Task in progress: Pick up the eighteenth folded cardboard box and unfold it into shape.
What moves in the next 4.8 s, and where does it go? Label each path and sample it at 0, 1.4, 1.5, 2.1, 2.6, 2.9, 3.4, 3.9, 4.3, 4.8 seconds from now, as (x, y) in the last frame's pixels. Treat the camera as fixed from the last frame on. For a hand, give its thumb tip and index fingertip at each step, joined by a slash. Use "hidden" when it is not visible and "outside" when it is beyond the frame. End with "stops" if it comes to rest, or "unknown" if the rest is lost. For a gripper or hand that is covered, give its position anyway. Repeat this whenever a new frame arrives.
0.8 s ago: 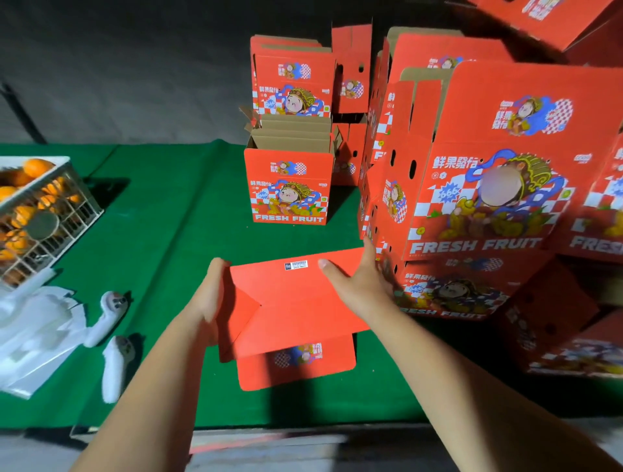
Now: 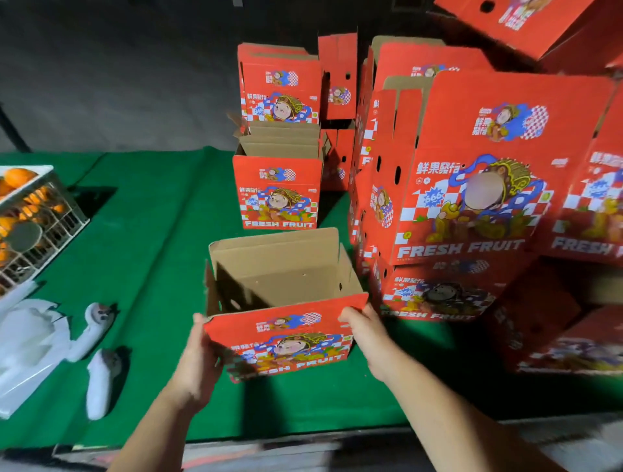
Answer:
red fresh fruit cardboard box: (285, 309) (286, 288) (287, 285) (287, 293) (305, 306) (304, 303) (268, 279) (263, 238) (274, 94) (285, 96)
left hand: (199, 314)/(231, 315) (217, 279)/(211, 256) (207, 284)/(205, 261) (211, 287)/(203, 260) (219, 283)/(217, 254) (223, 282)/(219, 253) (177, 272)/(158, 273) (178, 235)/(207, 231) (226, 100)/(222, 95) (265, 124)/(245, 99)
right hand: (338, 319)/(341, 310) (297, 312)/(314, 276) (297, 296)/(315, 269) unknown

